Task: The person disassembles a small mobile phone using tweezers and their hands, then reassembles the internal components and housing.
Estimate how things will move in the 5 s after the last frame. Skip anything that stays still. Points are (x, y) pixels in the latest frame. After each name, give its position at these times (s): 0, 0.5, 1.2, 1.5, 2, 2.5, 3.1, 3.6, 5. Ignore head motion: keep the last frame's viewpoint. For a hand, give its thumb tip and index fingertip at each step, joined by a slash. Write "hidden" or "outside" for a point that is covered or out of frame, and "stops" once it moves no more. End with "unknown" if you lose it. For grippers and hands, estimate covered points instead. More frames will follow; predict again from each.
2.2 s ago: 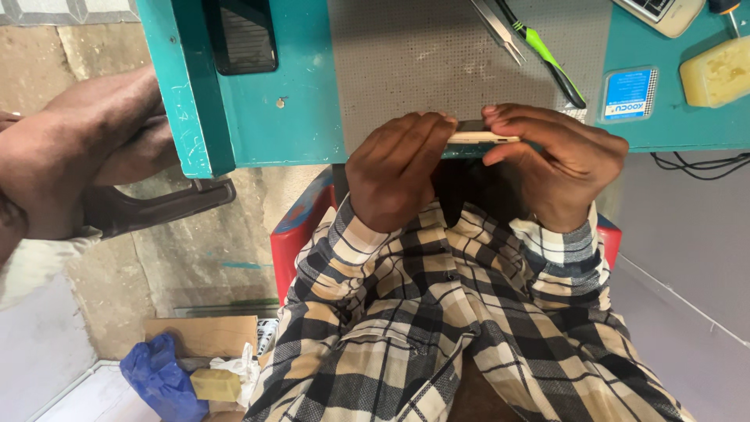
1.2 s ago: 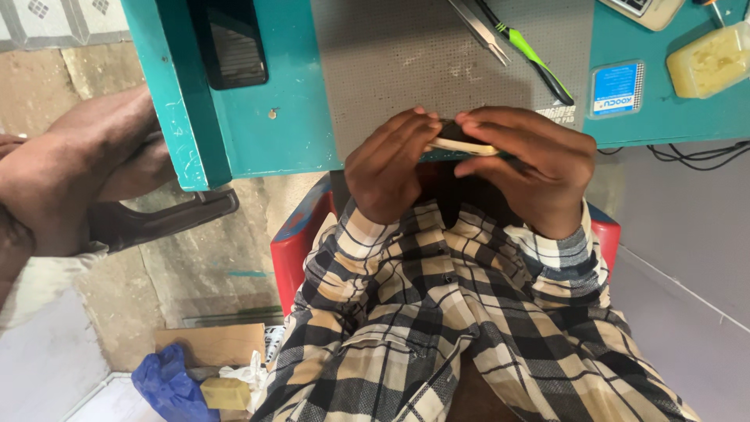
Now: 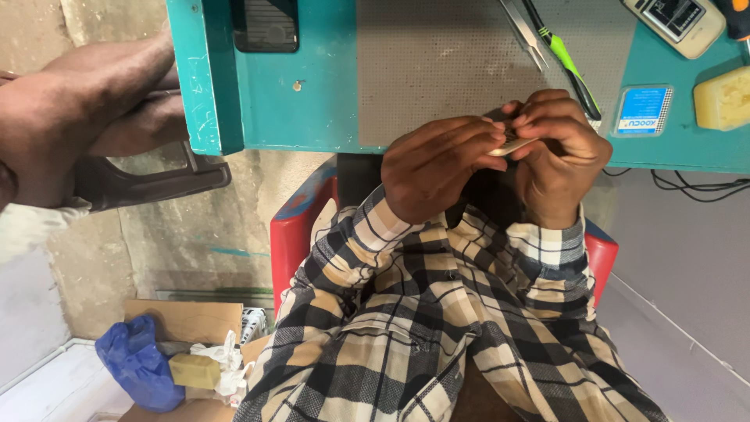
beige mobile phone body without back cover: (509, 136) (515, 141) (508, 139) (504, 152) (510, 147) (521, 155) (497, 153) (516, 99) (505, 59)
left hand: (501, 159)/(497, 135) (492, 168)/(497, 133) (481, 150)/(492, 136) (487, 175)/(487, 156) (491, 171)/(499, 155) (511, 209)/(510, 162) (461, 165)/(467, 151) (458, 116)/(464, 98) (482, 105)/(486, 89)
right hand: (511, 140)/(519, 130) (539, 150)/(533, 139) (514, 168)/(522, 142) (513, 203)/(514, 164) (525, 186)/(527, 162) (529, 206)/(534, 176) (496, 169)/(523, 133) (548, 86)/(569, 52) (485, 98)/(488, 61)

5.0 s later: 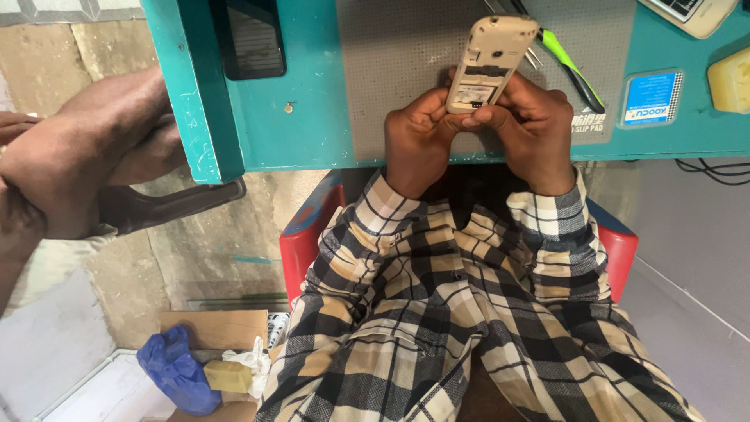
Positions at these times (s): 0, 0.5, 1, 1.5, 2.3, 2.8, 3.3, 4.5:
beige mobile phone body without back cover: (489, 66) (488, 54) (433, 99) (457, 104) (460, 113) (449, 107) (451, 89) (429, 82)
left hand: (470, 113)/(474, 96) (481, 126)/(481, 121) (433, 105)/(441, 86) (438, 121)/(417, 64) (457, 126)/(450, 111) (443, 118)/(436, 100) (430, 103)/(419, 52) (445, 105)/(428, 73)
right hand: (469, 109)/(469, 71) (507, 89)/(507, 56) (477, 107)/(482, 89) (497, 103)/(498, 90) (488, 106)/(492, 92) (482, 110)/(509, 56) (488, 95)/(516, 47) (448, 123)/(473, 84)

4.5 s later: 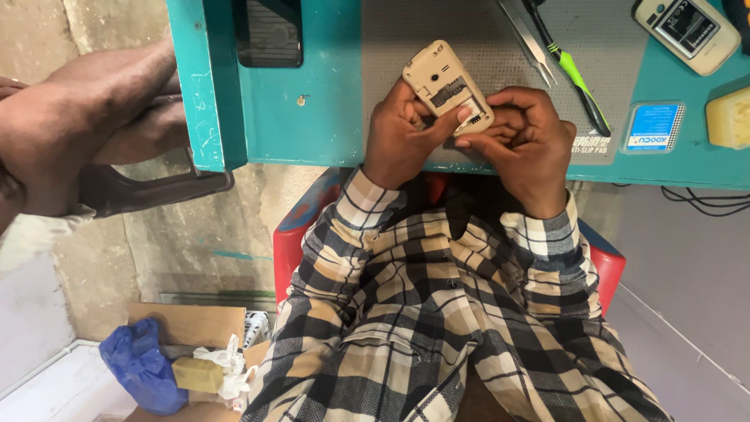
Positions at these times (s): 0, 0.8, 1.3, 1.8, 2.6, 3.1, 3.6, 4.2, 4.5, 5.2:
beige mobile phone body without back cover: (449, 89) (452, 83) (458, 78) (465, 78) (461, 83) (461, 83) (465, 88) (470, 94) (468, 91) (466, 84)
left hand: (462, 113)/(448, 81) (472, 106)/(457, 69) (459, 105)/(447, 51) (461, 106)/(448, 50) (449, 102)/(454, 61) (446, 103)/(451, 60) (448, 109)/(455, 70) (449, 112)/(455, 71) (447, 108)/(457, 64) (447, 107)/(455, 65)

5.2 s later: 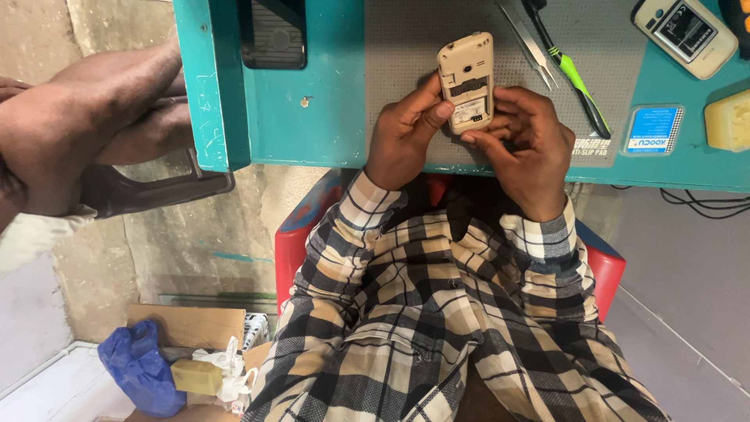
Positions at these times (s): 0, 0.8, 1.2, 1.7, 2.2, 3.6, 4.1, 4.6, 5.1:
left hand: (449, 106)/(456, 65) (446, 106)/(454, 65) (447, 104)/(453, 63) (445, 104)/(451, 61) (445, 103)/(451, 60) (446, 100)/(450, 57) (449, 102)/(452, 61) (476, 126)/(439, 36) (470, 120)/(439, 37)
right hand: (468, 129)/(501, 87) (468, 129)/(502, 89) (467, 128)/(501, 88) (467, 129)/(499, 86) (467, 127)/(496, 83) (468, 126)/(498, 83) (466, 128)/(500, 82) (464, 128)/(496, 107) (485, 122)/(488, 109)

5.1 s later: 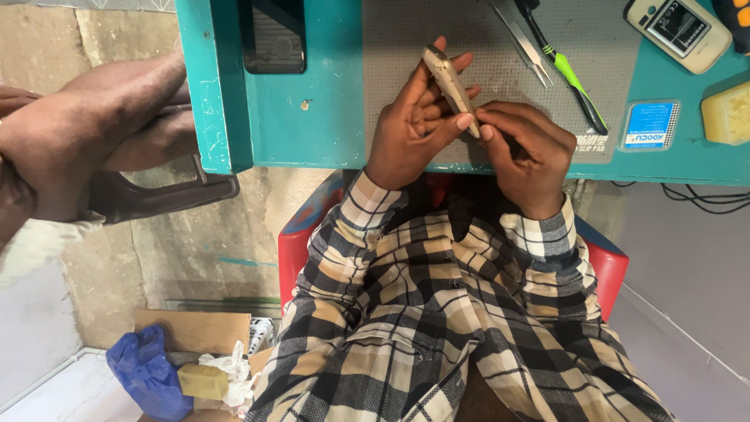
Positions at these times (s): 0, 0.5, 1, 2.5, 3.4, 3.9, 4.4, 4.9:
beige mobile phone body without back cover: (452, 90) (459, 92) (456, 94) (458, 102) (458, 96) (446, 84) (445, 77) (466, 74)
left hand: (467, 120)/(435, 40) (471, 121)/(448, 48) (471, 123)/(455, 54) (472, 135)/(448, 56) (465, 130)/(455, 62) (455, 100)/(444, 40) (456, 87)/(444, 47) (445, 76)/(449, 41)
right hand: (481, 122)/(484, 110) (482, 123)/(487, 113) (478, 124)/(485, 109) (479, 109)/(485, 105) (477, 98)/(482, 87) (481, 125)/(479, 102) (485, 121)/(482, 94) (492, 130)/(497, 96)

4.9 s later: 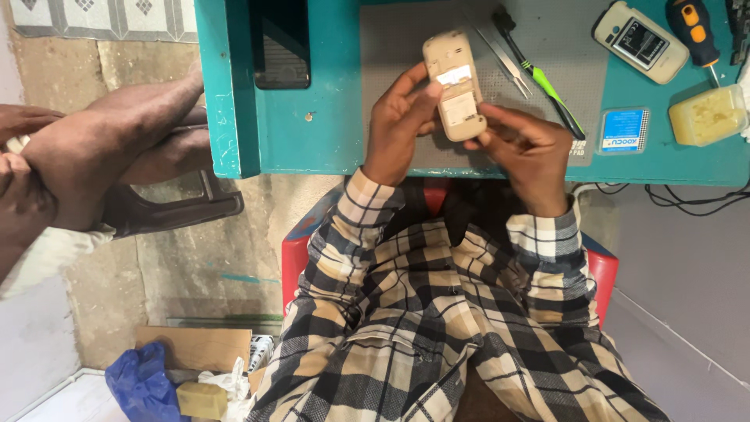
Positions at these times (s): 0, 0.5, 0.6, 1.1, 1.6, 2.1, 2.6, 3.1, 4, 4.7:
beige mobile phone body without back cover: (455, 86) (454, 84) (456, 83) (454, 81) (462, 90) (463, 89) (462, 88) (465, 91) (471, 97) (474, 97)
left hand: (436, 87)/(438, 58) (447, 90)/(449, 55) (449, 86)/(457, 65) (454, 87)/(451, 61) (474, 107)/(449, 51) (471, 111)/(437, 55) (469, 110)/(438, 54) (467, 112)/(442, 54) (476, 119)/(446, 59) (474, 124)/(448, 61)
right hand: (481, 135)/(484, 105) (481, 126)/(479, 106) (483, 131)/(484, 110) (476, 126)/(478, 106) (483, 133)/(486, 120) (484, 124)/(485, 119) (479, 120)/(477, 110) (481, 126)/(481, 117) (484, 124)/(488, 112) (483, 92)/(476, 53)

